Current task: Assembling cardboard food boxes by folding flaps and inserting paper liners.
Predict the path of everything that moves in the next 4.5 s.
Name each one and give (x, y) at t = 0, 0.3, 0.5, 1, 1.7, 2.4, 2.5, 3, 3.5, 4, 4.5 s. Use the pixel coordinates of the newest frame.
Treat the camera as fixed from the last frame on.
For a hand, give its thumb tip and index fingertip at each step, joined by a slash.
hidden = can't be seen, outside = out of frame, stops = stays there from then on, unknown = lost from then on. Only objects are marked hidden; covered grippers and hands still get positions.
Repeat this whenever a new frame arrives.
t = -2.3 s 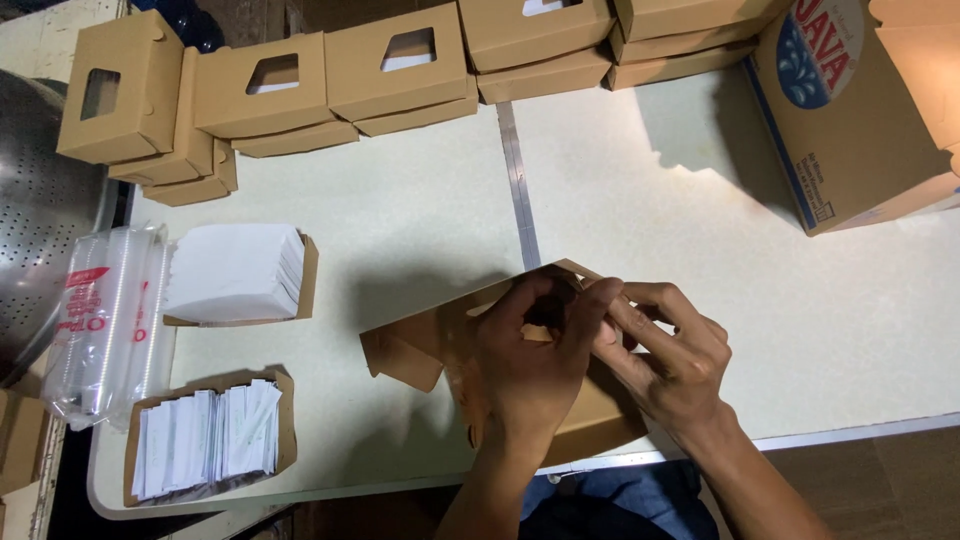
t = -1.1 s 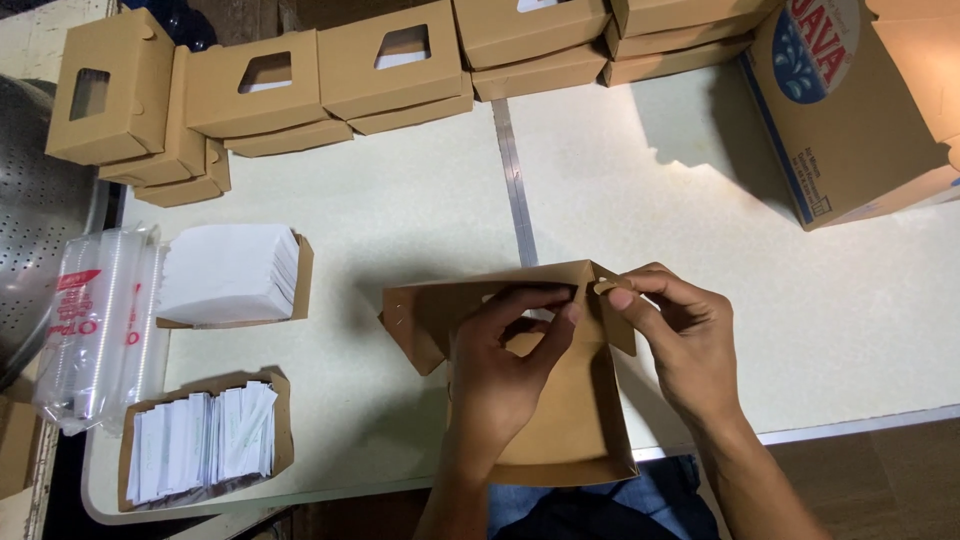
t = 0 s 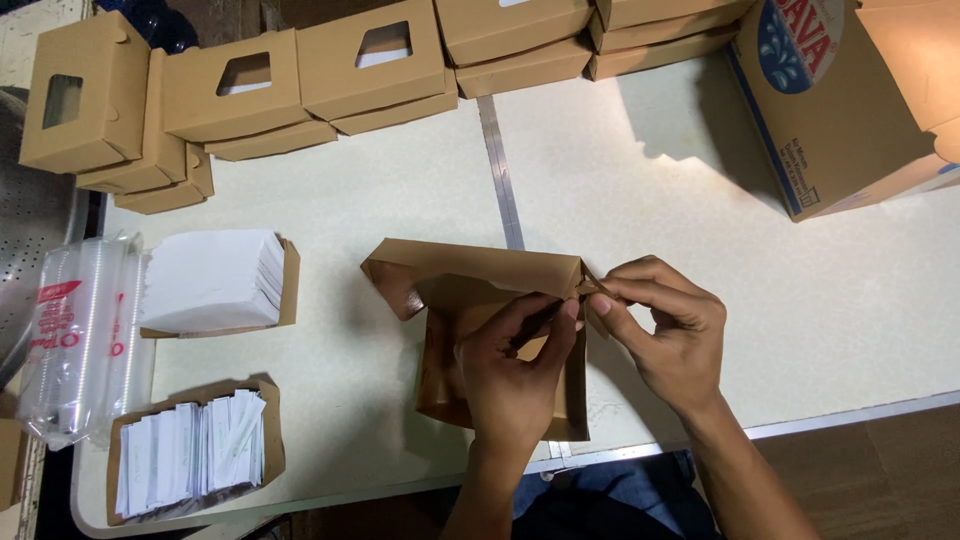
brown cardboard food box with window lid: (465, 318) (466, 311) (464, 305) (475, 293) (471, 301) (478, 265) (477, 268) (474, 271) (477, 264) (472, 273) (479, 266)
left hand: (574, 307)/(572, 301) (573, 305)/(573, 301) (570, 301)/(555, 319) (569, 301)/(576, 296) (572, 306)/(561, 290) (567, 288)/(570, 290) (576, 283)/(574, 290) (575, 291)/(572, 285) (570, 295)/(568, 282) (584, 287)/(577, 271) (582, 285)/(576, 278)
right hand: (595, 299)/(597, 288) (596, 302)/(596, 283) (583, 313)/(584, 293) (601, 292)/(595, 281) (596, 292)/(592, 281) (588, 305)/(586, 291) (590, 300)/(589, 283) (591, 299)/(589, 288) (589, 299)/(586, 283) (602, 282)/(592, 268) (597, 292)/(581, 280)

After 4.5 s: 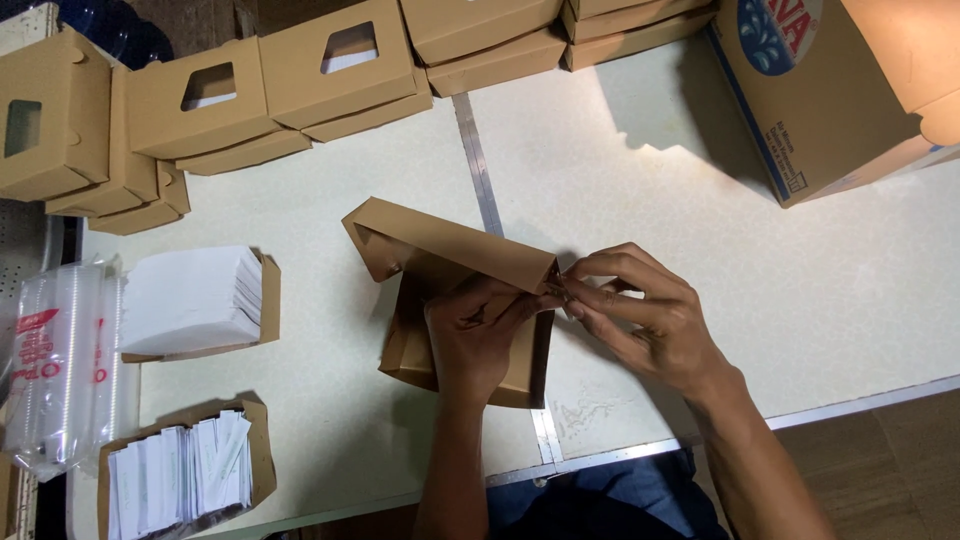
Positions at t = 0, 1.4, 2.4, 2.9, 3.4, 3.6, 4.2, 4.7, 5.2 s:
brown cardboard food box with window lid: (450, 279) (450, 288) (457, 289) (453, 294) (456, 288) (453, 294) (470, 313) (551, 323) (579, 327)
left hand: (557, 293)/(550, 286) (540, 286)/(527, 273) (540, 277)/(533, 272) (541, 277)/(537, 273) (538, 279)/(534, 280) (537, 281)/(536, 281) (554, 301)/(561, 270) (495, 425)/(518, 390) (506, 332)/(508, 279)
right hand: (574, 299)/(557, 288) (564, 295)/(554, 289) (567, 284)/(558, 280) (567, 283)/(560, 275) (565, 286)/(556, 281) (553, 287)/(547, 278) (572, 276)/(571, 275) (624, 215)/(628, 199) (625, 223)/(612, 223)

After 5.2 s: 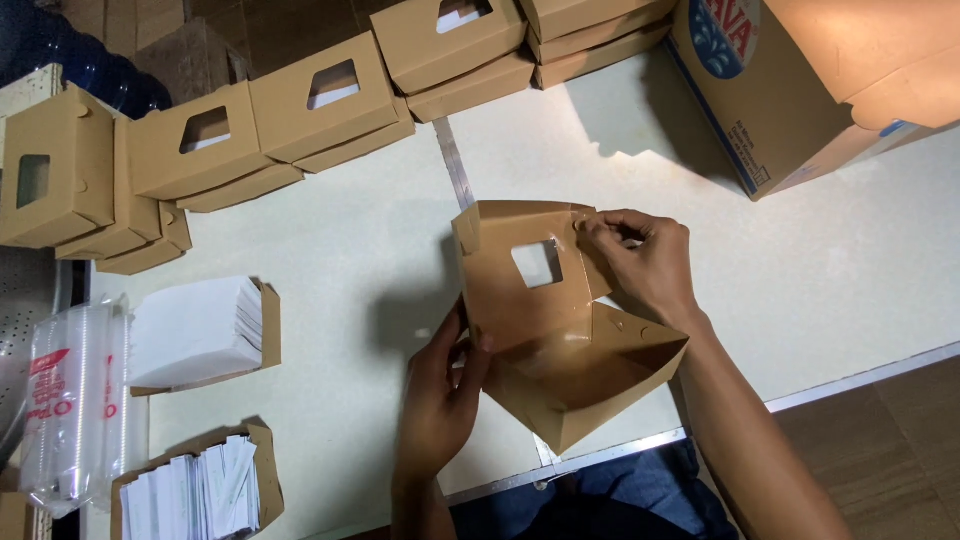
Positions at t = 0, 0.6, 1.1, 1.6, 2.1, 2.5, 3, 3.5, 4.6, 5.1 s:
brown cardboard food box with window lid: (558, 327) (552, 355) (464, 273) (452, 245) (431, 276) (434, 257) (447, 226) (472, 238) (475, 242) (479, 244)
left hand: (484, 335)/(486, 286) (507, 349)/(446, 266) (416, 309)/(431, 307) (421, 294)/(408, 272) (480, 294)/(486, 299) (465, 299)/(457, 323) (485, 271)/(482, 258) (454, 265)/(464, 249) (434, 270)/(449, 248) (429, 270)/(446, 250)
right hand: (596, 227)/(585, 228) (562, 265)/(556, 248) (573, 211)/(566, 195) (540, 267)/(530, 267) (521, 294)/(506, 301) (527, 277)/(515, 286) (510, 266)/(503, 269) (481, 259)/(466, 259) (478, 262)/(464, 275) (481, 261)/(467, 274)

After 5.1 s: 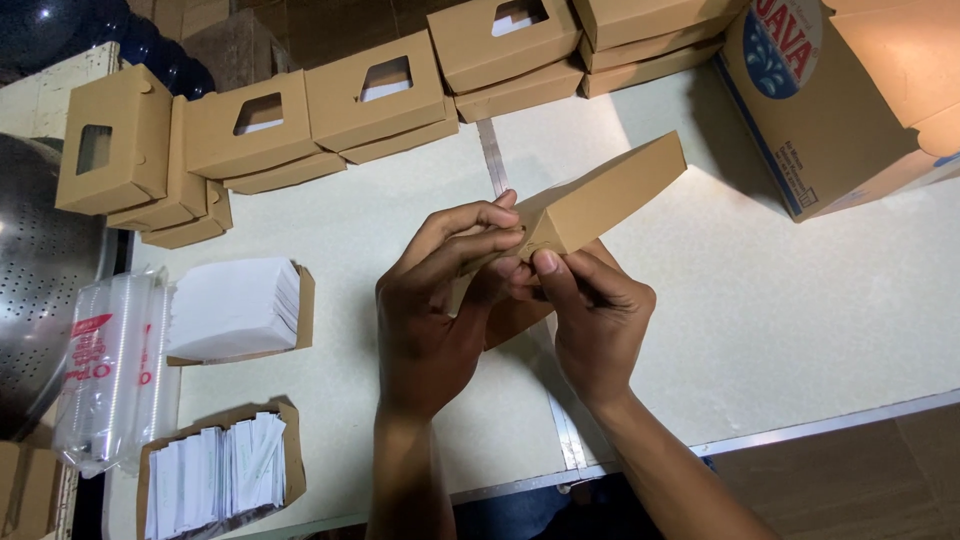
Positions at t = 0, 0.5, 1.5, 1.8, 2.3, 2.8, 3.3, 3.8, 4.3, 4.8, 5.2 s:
brown cardboard food box with window lid: (547, 237) (547, 238) (555, 236) (553, 240) (548, 244) (544, 245) (559, 253) (566, 260) (563, 266) (571, 268) (571, 276)
left hand: (507, 256)/(522, 240) (506, 260)/(521, 241) (528, 275)/(537, 251) (510, 277)/(521, 252) (503, 272)/(503, 255) (513, 280)/(513, 262) (524, 272)/(524, 261) (524, 281)/(527, 268) (517, 282)/(520, 269) (509, 290)/(503, 286) (511, 274)/(486, 272)
right hand: (542, 256)/(525, 268) (537, 261)/(526, 267) (551, 256)/(538, 271) (537, 263)/(526, 279) (532, 274)/(523, 282) (540, 273)/(522, 287) (542, 275)/(544, 273) (550, 292)/(548, 293) (542, 290)/(534, 293) (532, 293)/(521, 302) (539, 303)/(531, 289)

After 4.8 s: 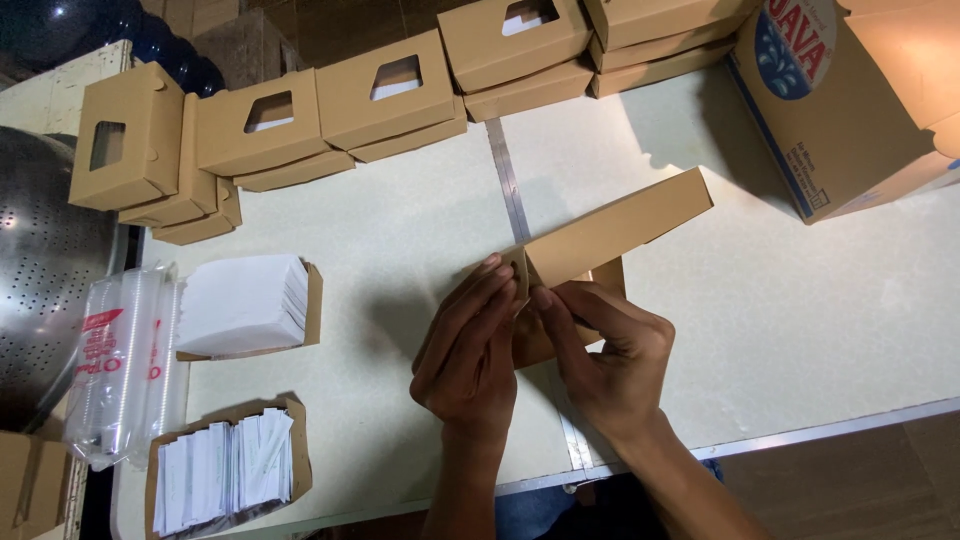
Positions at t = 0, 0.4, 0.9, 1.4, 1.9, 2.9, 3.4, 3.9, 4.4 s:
brown cardboard food box with window lid: (582, 267) (582, 275) (559, 345) (569, 332) (560, 339) (559, 347) (552, 356) (550, 362) (545, 365)
left hand: (520, 288)/(515, 284) (522, 273)/(497, 270) (507, 256)/(491, 231) (499, 257)/(478, 223) (499, 254)/(492, 258) (496, 261)/(489, 249) (483, 261)/(480, 276) (481, 270)/(470, 244) (469, 265)/(457, 299)
right hand: (543, 292)/(532, 301) (550, 302)/(542, 288) (568, 315)/(555, 296) (513, 247)/(507, 239) (505, 246)/(502, 245) (503, 265)/(497, 255) (500, 275)/(489, 266) (510, 278)/(494, 275) (625, 230)/(621, 227)

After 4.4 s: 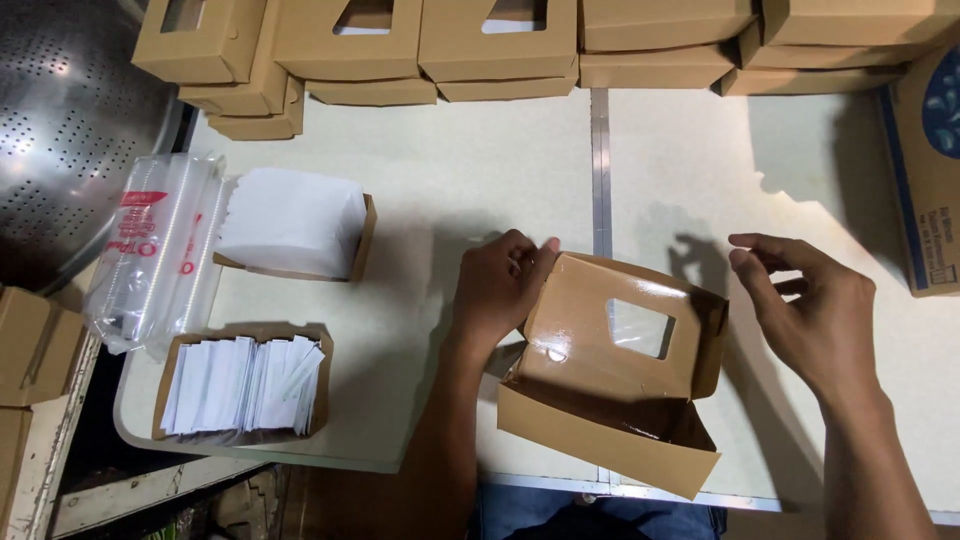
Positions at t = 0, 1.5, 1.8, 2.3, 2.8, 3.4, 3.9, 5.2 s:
brown cardboard food box with window lid: (609, 372) (621, 325) (650, 245) (611, 247) (618, 243) (572, 212) (583, 210) (603, 229)
left hand: (554, 245)/(527, 277) (560, 214)/(548, 219) (559, 220)/(536, 143) (531, 230)/(526, 243) (531, 220)/(535, 234) (477, 206)/(481, 244) (486, 197)/(498, 235) (503, 213)/(497, 248)
right hand: (741, 253)/(733, 248) (712, 306)/(694, 302) (748, 243)/(756, 209) (703, 216)/(725, 263) (733, 210)/(678, 213) (758, 240)/(739, 267) (324, 265)/(322, 244) (653, 262)/(649, 238)

